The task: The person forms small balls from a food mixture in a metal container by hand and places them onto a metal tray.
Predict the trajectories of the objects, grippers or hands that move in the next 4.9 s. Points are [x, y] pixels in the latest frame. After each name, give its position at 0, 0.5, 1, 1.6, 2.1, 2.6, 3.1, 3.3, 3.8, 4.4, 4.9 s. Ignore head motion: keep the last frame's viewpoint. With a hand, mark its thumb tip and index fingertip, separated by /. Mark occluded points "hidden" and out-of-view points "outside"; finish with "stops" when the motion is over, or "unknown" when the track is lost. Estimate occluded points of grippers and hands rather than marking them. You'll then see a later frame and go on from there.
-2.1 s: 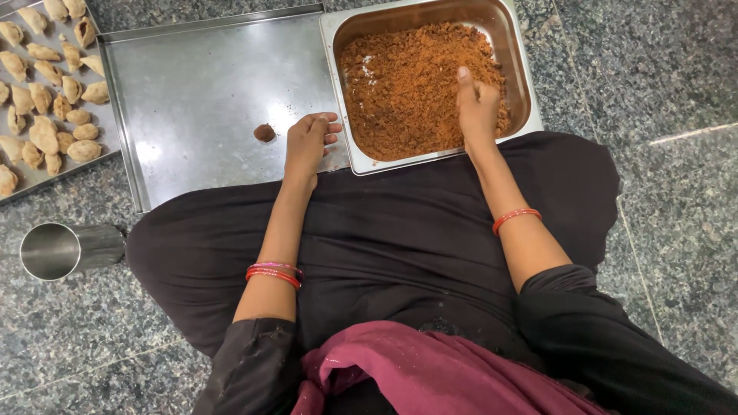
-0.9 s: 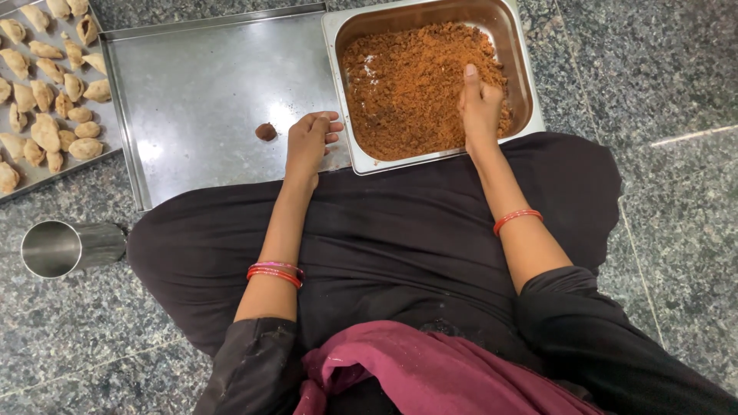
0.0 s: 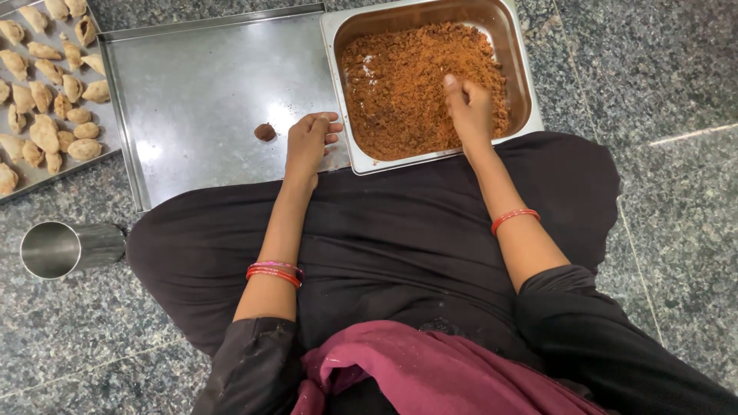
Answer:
right hand: [449, 77]/[450, 104] [455, 78]/[454, 106] [449, 79]/[449, 105] [460, 67]/[449, 93] [465, 70]/[462, 102] [443, 83]/[451, 98] [462, 71]/[462, 103] [449, 82]/[449, 101] [474, 68]/[467, 107] [458, 74]/[458, 105] [456, 77]/[455, 103]

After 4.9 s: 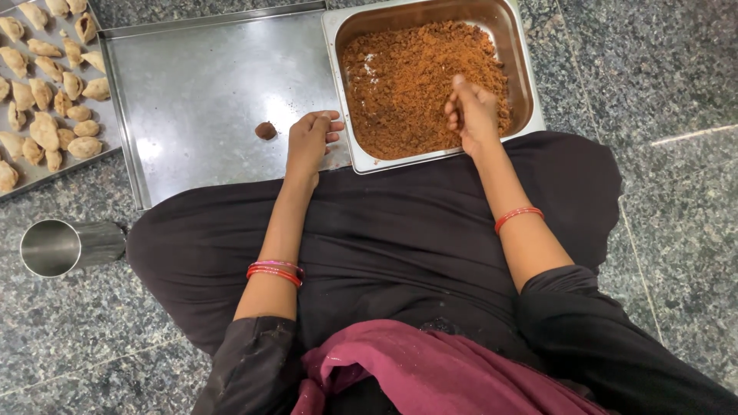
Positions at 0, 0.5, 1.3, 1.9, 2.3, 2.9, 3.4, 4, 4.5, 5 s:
right hand: [457, 75]/[456, 101] [463, 70]/[454, 100] [458, 68]/[449, 93] [470, 68]/[466, 101] [454, 76]/[454, 100] [466, 68]/[458, 100] [458, 71]/[456, 105] [459, 75]/[459, 100] [486, 65]/[475, 98] [470, 68]/[466, 103]

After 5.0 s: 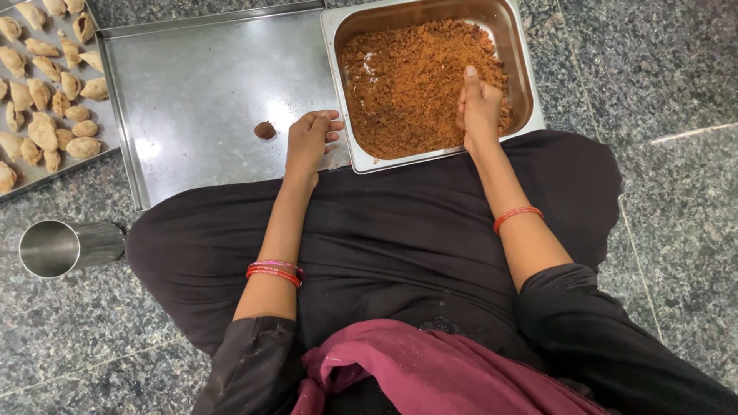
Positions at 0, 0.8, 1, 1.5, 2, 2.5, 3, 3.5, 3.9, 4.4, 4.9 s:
small brown food ball: hidden hidden [455, 108] [458, 107] [461, 106] [462, 104] [463, 103] [454, 105] [403, 116] [339, 128] [313, 150]
left hand: [325, 116]/[337, 116] [324, 115]/[337, 115] [325, 115]/[337, 116] [325, 116]/[337, 115] [325, 116]/[337, 116] [325, 117]/[336, 117] [324, 116]/[337, 116] [325, 115]/[337, 115] [315, 112]/[329, 108] [277, 94]/[291, 87] [285, 95]/[299, 90]
right hand: [470, 67]/[466, 102] [473, 65]/[467, 103] [457, 73]/[451, 100] [473, 65]/[471, 102] [459, 74]/[457, 102] [460, 70]/[458, 102] [467, 67]/[462, 97] [455, 75]/[448, 97] [443, 74]/[442, 108] [329, 143]/[334, 121] [368, 125]/[365, 110]

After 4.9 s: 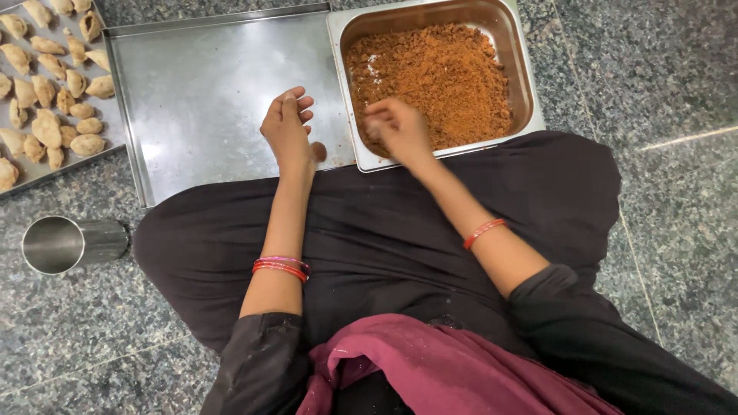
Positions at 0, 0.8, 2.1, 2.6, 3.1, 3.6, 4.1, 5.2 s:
brown food mixture lump: hidden hidden [467, 109] [471, 103] [475, 97] [471, 96] [467, 95] [452, 91]
left hand: [290, 97]/[304, 91] [300, 103]/[314, 99] [310, 105]/[324, 103] stops
right hand: [371, 127]/[368, 112] [453, 113]/[457, 95] [463, 82]/[459, 88] [506, 62]/[489, 104] [476, 78]/[467, 86] [493, 64]/[481, 106] [468, 77]/[461, 86] [446, 95]/[447, 77]

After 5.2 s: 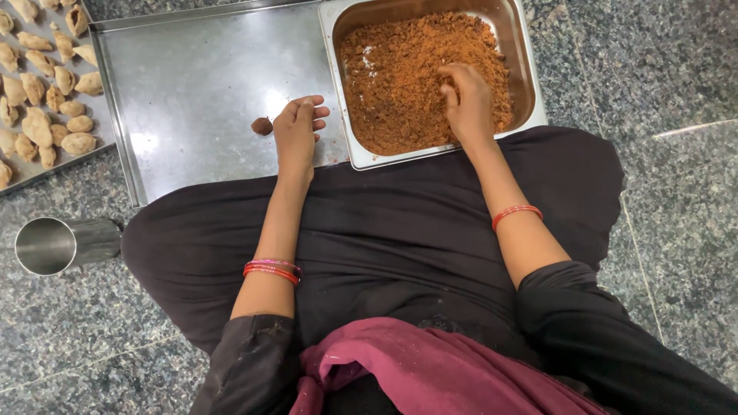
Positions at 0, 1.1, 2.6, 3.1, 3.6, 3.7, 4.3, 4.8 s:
brown food mixture lump: [450, 84] [465, 94] [467, 91] [460, 88] [453, 84] [452, 83] [459, 83] [459, 86]
right hand: [443, 88]/[444, 70] [448, 95]/[449, 87] [470, 68]/[465, 79] [452, 72]/[441, 81] [447, 69]/[447, 92] [440, 75]/[444, 80] [442, 78]/[449, 83] [454, 71]/[447, 70]

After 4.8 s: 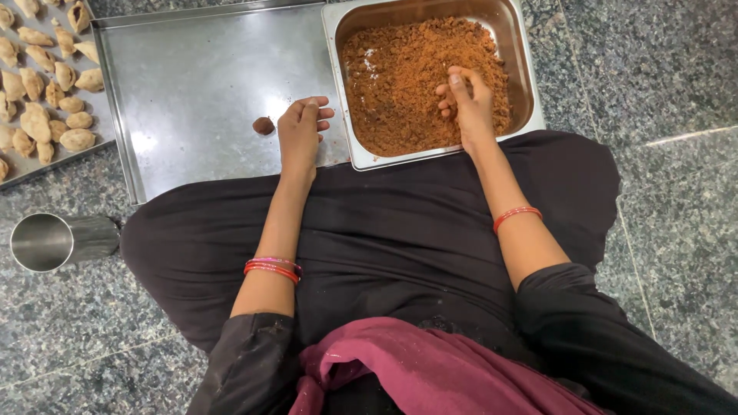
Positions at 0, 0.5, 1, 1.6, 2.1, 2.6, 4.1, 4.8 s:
brown food mixture lump: [459, 89] [453, 84] [477, 95] [465, 99] [462, 97] hidden hidden hidden
left hand: [313, 102]/[327, 102] [314, 104]/[328, 103] [314, 103]/[328, 102] [314, 104]/[328, 102] [313, 104]/[327, 102] [314, 96]/[327, 94] [318, 138]/[331, 133] [320, 138]/[333, 135]
right hand: [455, 74]/[447, 74] [439, 85]/[443, 72] [487, 63]/[478, 82] [473, 69]/[462, 93] [468, 73]/[460, 82] [480, 59]/[472, 92] [476, 88]/[472, 121] [466, 91]/[459, 121]

